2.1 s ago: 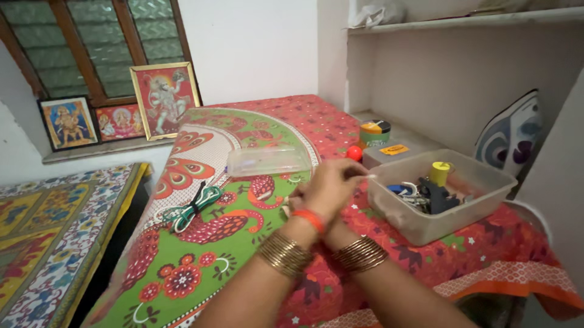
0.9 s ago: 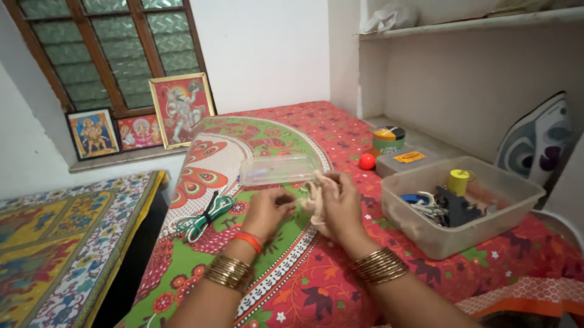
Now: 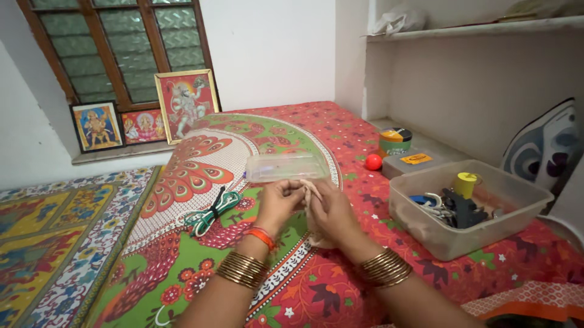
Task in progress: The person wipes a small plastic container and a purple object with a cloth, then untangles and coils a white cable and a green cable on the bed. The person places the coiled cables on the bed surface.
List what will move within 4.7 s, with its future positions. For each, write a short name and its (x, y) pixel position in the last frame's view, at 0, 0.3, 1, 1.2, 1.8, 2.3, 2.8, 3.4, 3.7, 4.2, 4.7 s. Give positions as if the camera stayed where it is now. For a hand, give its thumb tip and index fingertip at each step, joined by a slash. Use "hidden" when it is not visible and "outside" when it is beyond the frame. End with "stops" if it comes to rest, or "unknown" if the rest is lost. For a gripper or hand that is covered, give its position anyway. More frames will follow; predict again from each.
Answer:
beige cloth: (313, 211) (312, 219) (309, 225) (306, 209) (307, 227) (308, 223) (308, 225) (305, 223) (304, 222) (309, 155) (290, 168)
small clear plastic container: (285, 167) (285, 167) (285, 167) (285, 167) (294, 163) (299, 153) (304, 148) (324, 167) stops
purple stapler: (261, 170) (261, 170) (261, 170) (261, 170) (261, 170) (261, 170) (265, 169) (268, 168) (276, 162) (289, 156) (296, 139)
small thin whitish piece: (302, 184) (295, 186) (298, 164) (393, 169) hidden hidden hidden hidden hidden hidden hidden
left hand: (303, 189)/(305, 189) (291, 176)/(289, 185) (299, 161)/(299, 166) (392, 164)/(388, 160) (277, 178)/(278, 164) (275, 173)/(279, 170) (272, 156)/(274, 158) (262, 175)/(263, 164) (273, 170)/(269, 173) (278, 162)/(288, 155) (288, 169)/(296, 156)
right hand: (314, 195)/(306, 181) (311, 199)/(311, 185) (302, 212)/(304, 210) (301, 220)/(303, 212) (299, 218)/(303, 218) (300, 213)/(299, 211) (300, 214)/(301, 215) (304, 207)/(300, 207) (300, 213)/(306, 207) (317, 144)/(321, 136) (289, 170)/(290, 157)

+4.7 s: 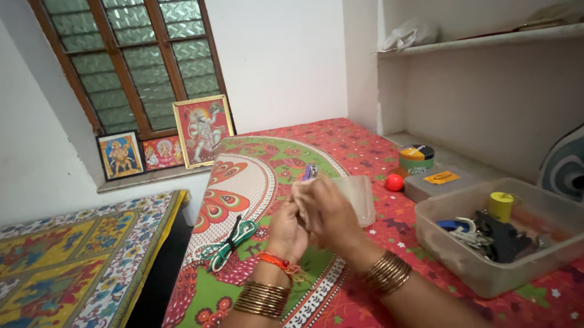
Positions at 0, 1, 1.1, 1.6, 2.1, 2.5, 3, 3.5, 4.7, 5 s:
beige cloth: (303, 200) (325, 225) (322, 227) (303, 226) (299, 223) (305, 212) (328, 220) (295, 230) (280, 205) (291, 239)
purple stapler: (308, 175) (308, 204) (306, 204) (291, 205) (289, 204) (298, 229) (290, 214) (282, 210) (272, 201) (266, 209)
left hand: (301, 198)/(308, 184) (300, 200)/(314, 198) (301, 199)/(317, 204) (285, 195)/(294, 184) (286, 196)/(297, 189) (295, 197)/(308, 193) (286, 190)/(301, 180) (279, 191)/(294, 182) (266, 195)/(283, 188) (248, 191)/(258, 185)
right hand: (302, 202)/(303, 188) (308, 200)/(308, 204) (307, 204)/(309, 210) (292, 218)/(293, 219) (288, 218)/(293, 210) (295, 203)/(300, 195) (323, 196)/(312, 196) (286, 234)/(289, 233) (283, 228)/(273, 204) (291, 246)/(291, 237)

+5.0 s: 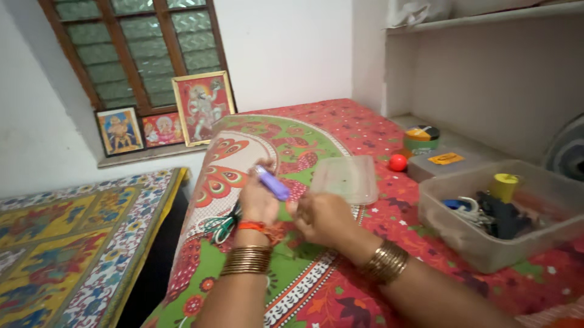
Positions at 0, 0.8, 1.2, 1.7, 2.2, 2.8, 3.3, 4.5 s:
beige cloth: (297, 211) hidden hidden (349, 211) (356, 211) stops
purple stapler: (272, 183) (425, 147) (435, 161) stops
green and white cable bundle: (222, 225) (222, 225) (222, 225) (238, 209) (288, 199) (275, 204) (274, 213) (285, 225)
thin black cable tie: (233, 217) (233, 217) (233, 217) (237, 205) (280, 205) (281, 208) (286, 217) hidden
left hand: (254, 165)/(264, 159) (414, 151)/(409, 146) (415, 159)/(407, 155) (240, 220)/(225, 208) (272, 213)/(277, 196) (280, 210)/(263, 183) (281, 219)/(265, 196) (287, 219)/(282, 218)
right hand: (297, 219)/(297, 211) (318, 238)/(318, 225) (317, 227)/(316, 219) (338, 184)/(344, 183) (294, 211)/(287, 185) (291, 217)/(287, 199) (292, 215)/(293, 209) (293, 222)/(295, 218)

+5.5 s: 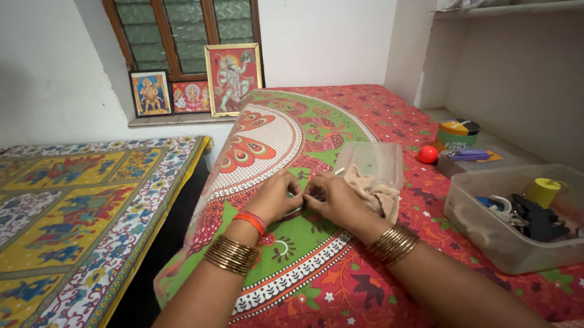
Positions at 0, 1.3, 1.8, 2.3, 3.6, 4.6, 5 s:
green and white cable bundle: (299, 200) (294, 208) (297, 210) (300, 214) stops

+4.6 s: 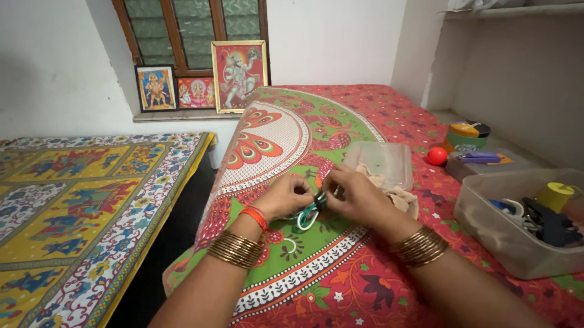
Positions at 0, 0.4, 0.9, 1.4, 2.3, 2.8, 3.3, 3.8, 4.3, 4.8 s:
thin black cable tie: (318, 200) (318, 201) (318, 202) (317, 201) (318, 198) (314, 200) (319, 201) (320, 190) (318, 192) (322, 189)
left hand: (311, 200)/(309, 200) (312, 200)/(309, 201) (312, 198)/(308, 199) (310, 197)/(307, 199) (310, 196)/(310, 196) (312, 193)/(311, 195) (314, 204)/(317, 198) (316, 190)/(316, 186) (309, 181)/(312, 191) (310, 201)/(313, 194)
right hand: (325, 197)/(328, 191) (322, 203)/(323, 196) (321, 201)/(319, 193) (324, 201)/(327, 194) (323, 198)/(327, 192) (318, 201)/(318, 194) (324, 201)/(323, 202) (325, 183)/(323, 189) (323, 191)/(322, 192) (326, 176)/(325, 180)

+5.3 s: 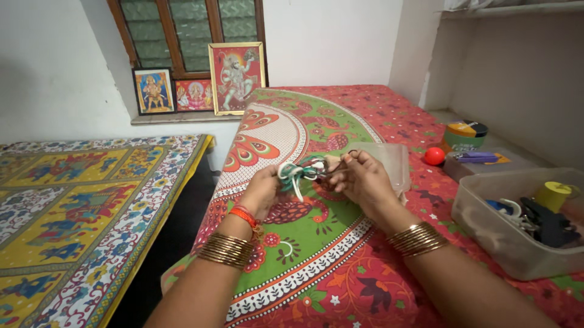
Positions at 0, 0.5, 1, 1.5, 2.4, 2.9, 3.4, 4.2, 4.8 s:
green and white cable bundle: (299, 173) (298, 193) (279, 172) (297, 179) (287, 159) (261, 149) (270, 153) (253, 158) (280, 177)
thin black cable tie: (336, 167) (316, 184) (276, 177) (299, 185) (299, 165) (296, 179) (333, 148) (319, 141) (309, 136)
left hand: (285, 175)/(295, 170) (300, 194)/(301, 195) (272, 166)/(284, 170) (292, 170)/(302, 167) (282, 162)/(283, 163) (261, 153)/(259, 149) (259, 157)/(265, 153) (249, 159)/(250, 153) (274, 165)/(279, 171)
right hand: (347, 156)/(345, 159) (325, 181)/(327, 181) (353, 164)/(354, 155) (313, 194)/(312, 194) (336, 171)/(330, 177) (328, 202)/(326, 206) (380, 144)/(376, 144) (377, 137)/(373, 139) (305, 104)/(306, 108)

